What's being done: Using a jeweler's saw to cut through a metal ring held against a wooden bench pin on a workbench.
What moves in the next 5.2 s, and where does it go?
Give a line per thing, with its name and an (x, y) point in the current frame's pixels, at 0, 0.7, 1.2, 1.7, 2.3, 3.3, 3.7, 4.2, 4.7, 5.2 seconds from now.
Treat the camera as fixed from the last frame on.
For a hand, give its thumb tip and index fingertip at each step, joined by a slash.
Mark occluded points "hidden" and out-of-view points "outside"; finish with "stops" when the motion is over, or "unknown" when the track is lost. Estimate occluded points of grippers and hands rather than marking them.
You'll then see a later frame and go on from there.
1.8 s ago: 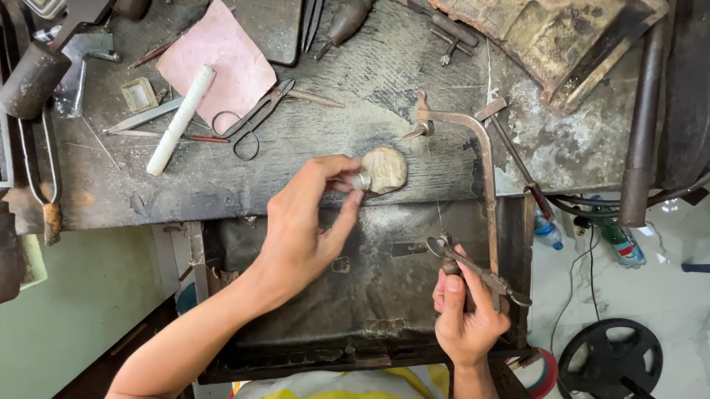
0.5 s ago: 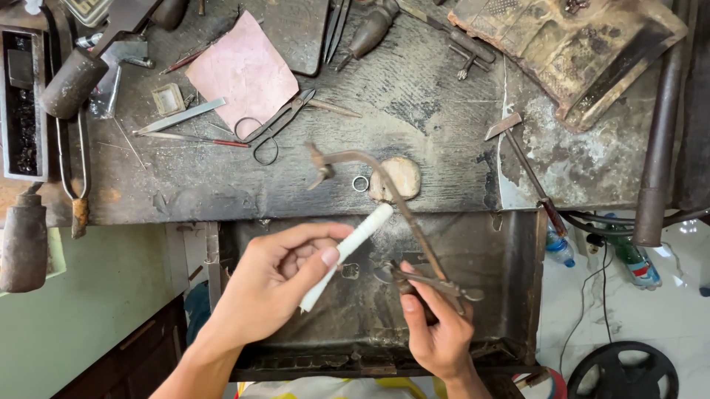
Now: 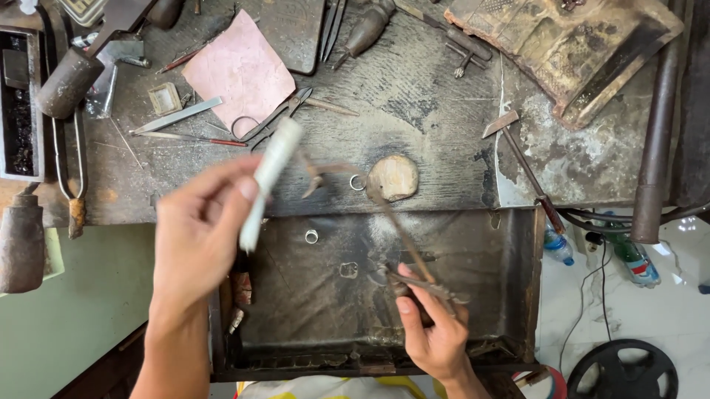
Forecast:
jeweler's saw with rusty frame: (395, 222) (489, 206) (481, 196) (461, 185) (404, 196) (408, 193) (402, 192) (408, 193) (412, 194) (424, 219)
silver ring: (357, 182) (373, 178) (368, 169) (392, 173) (391, 169) (395, 174) stops
white wax candle: (270, 183) (199, 122) stops
left hand: (254, 186)/(264, 161) (366, 180)/(371, 174) (368, 174)/(373, 156) (400, 185)/(388, 162) (395, 178)/(395, 159) (396, 181)/(395, 165) (392, 180)/(388, 179) (392, 177)/(387, 185) stops
right hand: (400, 302)/(408, 275) (445, 287)/(457, 256) (440, 280)/(451, 247) (433, 275)/(443, 240) (420, 272)/(426, 241) (420, 265)/(426, 239) (418, 260)/(423, 238) (417, 259)/(422, 239) (421, 260)/(418, 246) (435, 286)/(433, 268)

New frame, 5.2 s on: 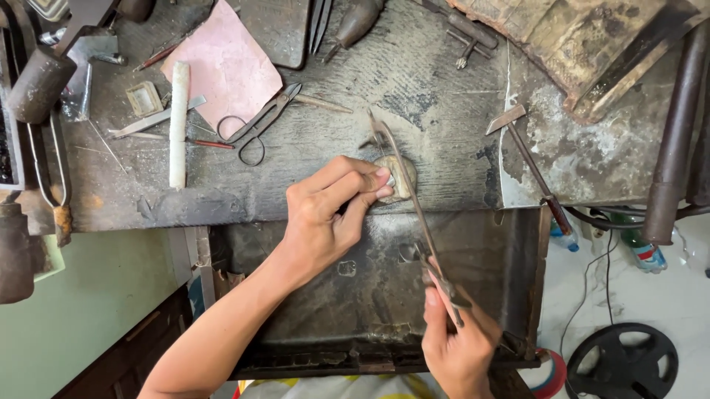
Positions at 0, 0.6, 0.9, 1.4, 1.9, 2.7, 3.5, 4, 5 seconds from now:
jeweler's saw with rusty frame: (422, 222) (408, 197) (408, 198) (410, 209) (418, 221) (406, 200) (412, 215) (418, 220) (418, 221)
right hand: (433, 293)/(431, 273) (421, 267)/(421, 244) (420, 269)/(421, 252) (424, 278)/(424, 270) (430, 287)/(426, 276) (423, 269)/(420, 258) (429, 282)/(427, 263) (433, 287)/(430, 276) (434, 293)/(429, 286)

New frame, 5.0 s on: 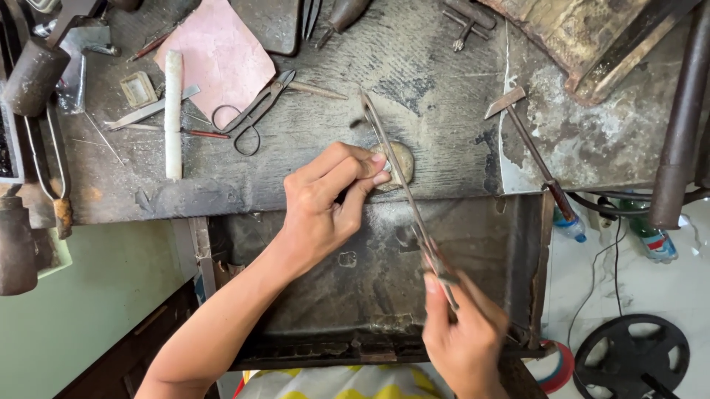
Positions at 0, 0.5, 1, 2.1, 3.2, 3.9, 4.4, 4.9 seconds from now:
jeweler's saw with rusty frame: (415, 208) (410, 200) (418, 213) (407, 193) (414, 200) (423, 207) stops
right hand: (432, 280)/(427, 273) (425, 269)/(424, 257) (435, 283)/(431, 271) (426, 264)/(422, 250) (427, 272)/(424, 248) (431, 282)/(426, 259) (430, 273)/(427, 250) (430, 282)/(428, 260)

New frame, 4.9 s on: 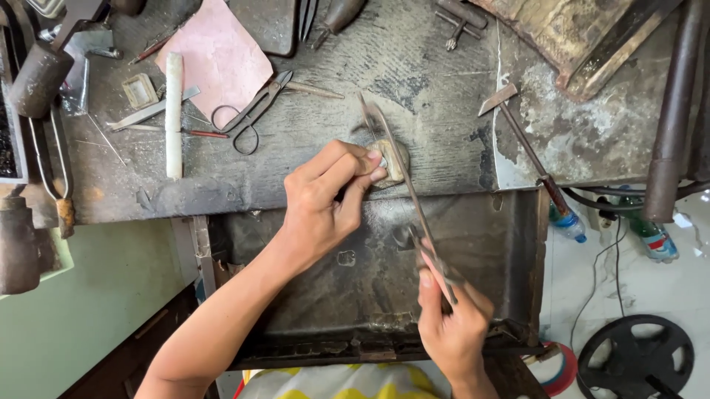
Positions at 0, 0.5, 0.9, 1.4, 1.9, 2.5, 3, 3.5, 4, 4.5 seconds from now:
jeweler's saw with rusty frame: (416, 203) (416, 200) (413, 190) (420, 202) (432, 190) (406, 185) (397, 186) (397, 179) (402, 190) (406, 196)
right hand: (427, 277)/(425, 255) (428, 273)/(424, 250) (421, 262)/(419, 238) (429, 277)/(426, 255) (438, 272)/(438, 247) (421, 258)/(424, 235) (420, 249)/(422, 225) (416, 249)/(421, 224) (419, 257)/(423, 240) (419, 263)/(418, 248)

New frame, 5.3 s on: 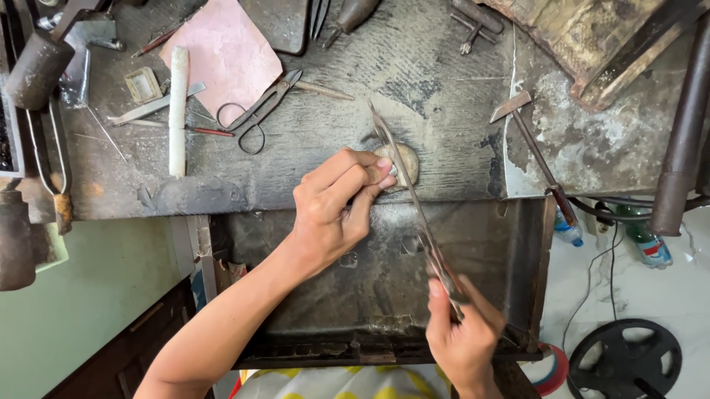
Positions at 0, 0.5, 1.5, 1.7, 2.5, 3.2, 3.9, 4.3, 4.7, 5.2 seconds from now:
jeweler's saw with rusty frame: (420, 215) (419, 213) (420, 223) (410, 193) (415, 208) (415, 205) (413, 202) (413, 195) (414, 193) (457, 190)
right hand: (436, 285)/(433, 270) (435, 283)/(433, 280) (438, 293)/(438, 269) (428, 263)/(429, 250) (430, 276)/(429, 255) (430, 275)/(426, 265) (427, 274)/(424, 263) (427, 267)/(426, 256) (430, 266)/(426, 248) (454, 267)/(459, 244)

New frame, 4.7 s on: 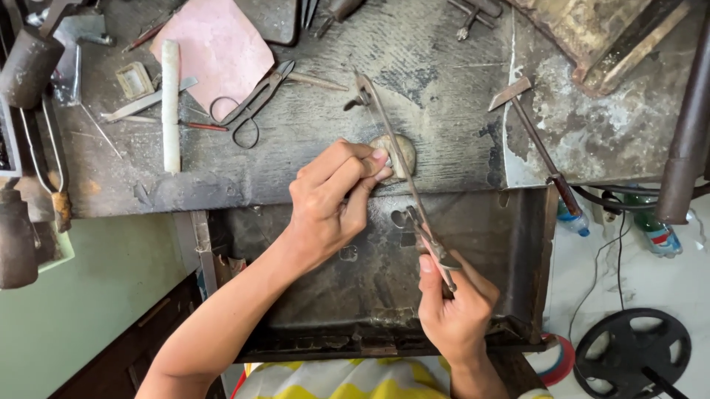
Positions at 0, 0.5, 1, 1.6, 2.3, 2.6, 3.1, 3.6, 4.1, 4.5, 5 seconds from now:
jeweler's saw with rusty frame: (410, 186) (455, 183) (483, 178) (507, 175) (500, 179) (490, 183) (479, 183) (482, 190) (411, 194) (359, 209) (371, 203)
silver ring: (387, 162) (380, 159) (373, 165) (360, 162) (359, 173) (352, 171) (342, 168) (329, 167) stops
white wax candle: (171, 106) (171, 106) (171, 106) (171, 106) (171, 106) (171, 106) (171, 106) (171, 106) (188, 126) (304, 211) (275, 177)
left hand: (379, 163)/(378, 168) (380, 166)/(374, 164) (370, 177)/(359, 159) (357, 183)/(332, 142) (354, 185)/(373, 151) (359, 219)/(389, 189) (341, 179)/(342, 167) (212, 161)/(207, 128) (198, 147)/(183, 143) (297, 232)/(311, 229) (267, 197)/(281, 193)
right hand: (427, 260)/(423, 242) (452, 260)/(457, 237) (461, 256)/(469, 230) (461, 255)/(475, 228) (459, 259)/(472, 231) (456, 261)/(474, 233) (451, 262)/(465, 235) (449, 273)/(460, 244) (410, 282)/(417, 252) (380, 283)/(386, 256) (390, 284)/(396, 256)

